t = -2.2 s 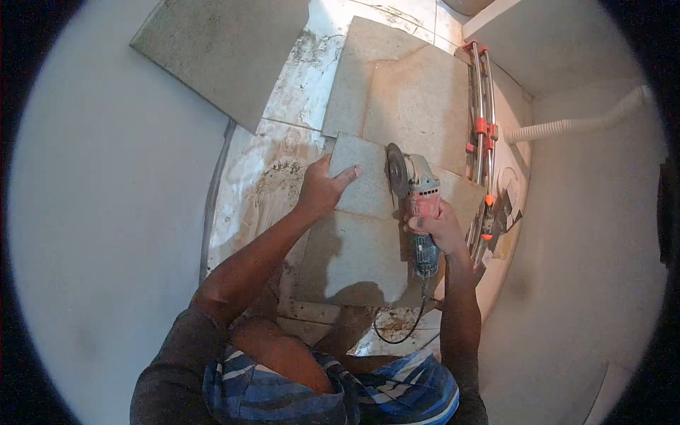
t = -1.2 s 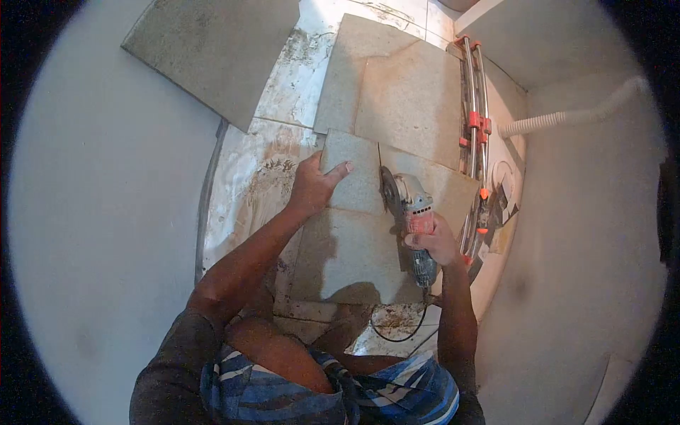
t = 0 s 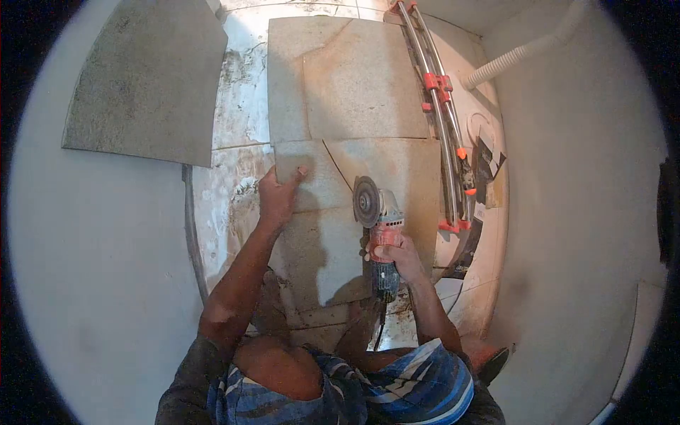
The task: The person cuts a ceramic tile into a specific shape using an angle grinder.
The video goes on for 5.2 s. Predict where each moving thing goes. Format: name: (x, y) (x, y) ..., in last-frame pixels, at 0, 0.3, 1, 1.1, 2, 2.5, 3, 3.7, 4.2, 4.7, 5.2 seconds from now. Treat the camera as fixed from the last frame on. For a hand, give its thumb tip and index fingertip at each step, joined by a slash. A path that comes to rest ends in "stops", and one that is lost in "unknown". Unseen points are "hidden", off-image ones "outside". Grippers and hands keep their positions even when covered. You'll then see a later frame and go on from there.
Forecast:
red angle grinder: (385, 232) (385, 231) (384, 232) (384, 232) (384, 231) (385, 231) (400, 241) (403, 246) (405, 248) (407, 241) (423, 284)
left hand: (304, 169)/(297, 167) (304, 168)/(296, 167) (304, 170)/(296, 167) (304, 169)/(296, 167) (305, 170)/(297, 165) (305, 168)/(298, 166) (302, 170)/(297, 170) (304, 171)/(299, 169) (301, 178)/(301, 180) (289, 159)/(288, 163) (295, 145)/(284, 159)
right hand: (377, 250)/(374, 239) (377, 250)/(372, 237) (377, 251)/(373, 243) (377, 252)/(374, 244) (376, 250)/(375, 240) (374, 250)/(375, 239) (397, 258)/(389, 248) (394, 262)/(391, 258) (400, 265)/(392, 256) (406, 260)/(398, 254) (422, 288)/(413, 264)

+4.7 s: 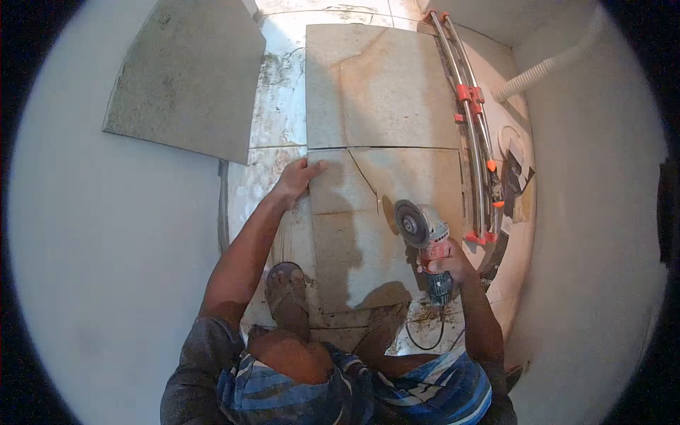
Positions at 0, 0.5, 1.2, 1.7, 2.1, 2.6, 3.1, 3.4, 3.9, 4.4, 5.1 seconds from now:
red angle grinder: (433, 249) (445, 292) (449, 313) (448, 315) (466, 258) (455, 125) (455, 140) (450, 226) (396, 276) stops
large beige ceramic tile: (382, 226) (379, 229) (382, 236) (378, 241) (368, 214) (358, 161) stops
left hand: (324, 163)/(324, 166) (331, 149)/(320, 161) (377, 169)/(355, 171) (341, 191)/(323, 193) (291, 180)/(289, 191) (281, 177)/(288, 186) (292, 182)/(301, 189) (305, 191)/(309, 194) (311, 194)/(307, 187) (313, 196)/(309, 194) (312, 196)/(309, 193)
right hand: (430, 267)/(424, 261) (444, 296)/(438, 272) (447, 328)/(446, 302) (449, 327)/(447, 300) (462, 275)/(455, 248) (455, 132)/(445, 126) (455, 147)/(448, 141) (450, 237)/(442, 221) (390, 293)/(387, 279) (381, 294)/(380, 275) (381, 291)/(381, 274)

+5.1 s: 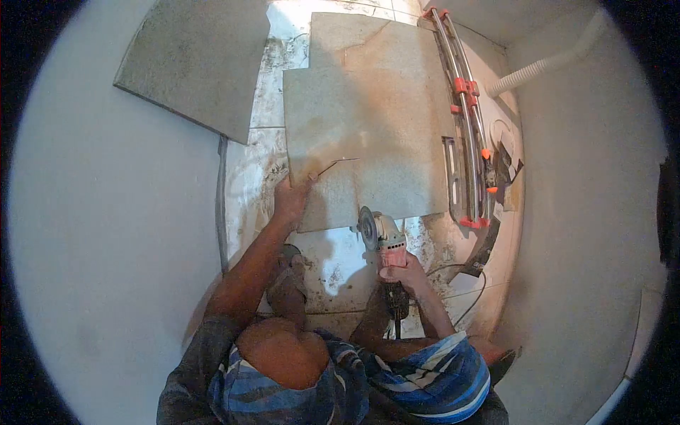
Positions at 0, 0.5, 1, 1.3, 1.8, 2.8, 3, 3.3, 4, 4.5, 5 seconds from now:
red angle grinder: (392, 256) (391, 255) (390, 253) (389, 254) (388, 252) (388, 243) (388, 242) (387, 240) (386, 232) (386, 225) (385, 218)
right hand: (382, 272)/(381, 256) (382, 271)/(381, 255) (380, 269)/(377, 251) (379, 270)/(378, 254) (377, 269)/(379, 253) (376, 258)/(374, 244) (377, 257)/(375, 245) (375, 255)/(370, 240) (376, 247)/(375, 233) (377, 242)/(374, 229) (376, 234)/(377, 223)

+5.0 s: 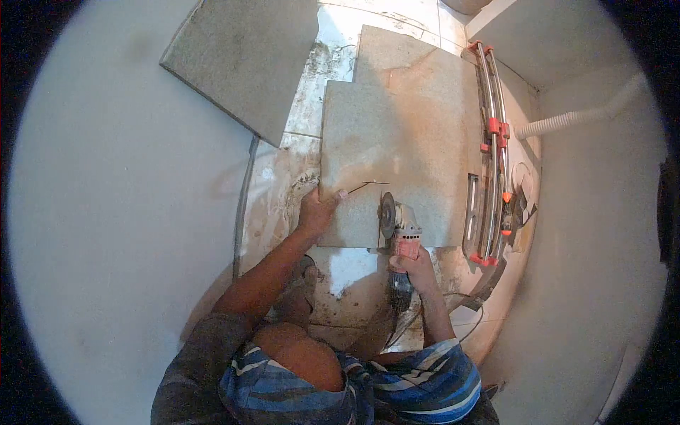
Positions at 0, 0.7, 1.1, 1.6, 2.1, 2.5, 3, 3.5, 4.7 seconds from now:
red angle grinder: (405, 245) (405, 241) (405, 238) (406, 232) (405, 230) (409, 229) (408, 231) (418, 242) (448, 291)
small beige tile offcut: hidden hidden hidden hidden hidden hidden (350, 219) (355, 220) (316, 228)
left hand: (345, 193)/(337, 191) (346, 194)/(337, 190) (344, 194)/(339, 192) (344, 194)/(337, 194) (345, 194)/(339, 192) (346, 194)/(338, 192) (344, 196)/(338, 191) (346, 196)/(341, 192) (311, 200)/(301, 189)
right hand: (394, 260)/(396, 249) (394, 255)/(396, 244) (394, 251)/(396, 241) (395, 245)/(395, 236) (395, 243)/(396, 235) (401, 240)/(399, 233) (398, 245)/(399, 236) (407, 257)/(407, 246) (452, 306)/(438, 288)

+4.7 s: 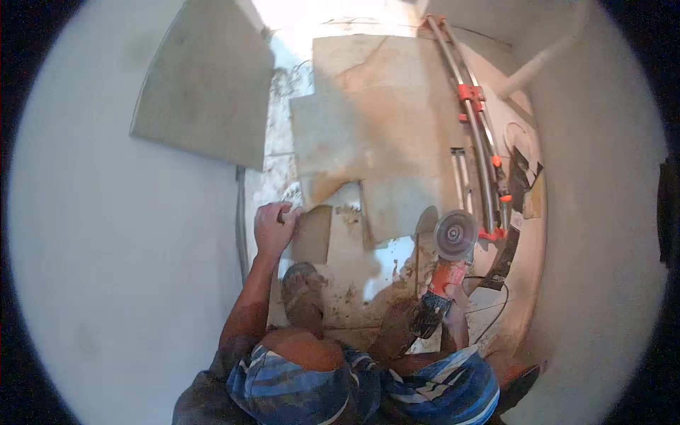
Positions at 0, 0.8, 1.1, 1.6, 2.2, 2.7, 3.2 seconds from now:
red angle grinder: (446, 273) (501, 289) (523, 309) (531, 328) (533, 314) (526, 298) (454, 272)
large beige ceramic tile: (372, 167) (393, 168) (411, 181) (492, 152) (513, 161) (505, 159) (505, 159)
large beige ceramic tile: (378, 71) (378, 71) (378, 71) (378, 71) (378, 71) (378, 71) (382, 96)
left hand: (296, 210)/(285, 203) (321, 197)/(330, 186) (313, 199)/(328, 190) (454, 161)/(458, 164) (491, 166)/(493, 166) (382, 124)/(376, 116) (330, 126)/(326, 129)
right hand: (451, 288)/(436, 272) (499, 304)/(495, 279) (513, 314)/(511, 290) (525, 321)/(524, 296) (530, 300)/(526, 277) (491, 279)/(480, 254) (451, 294)/(441, 270)

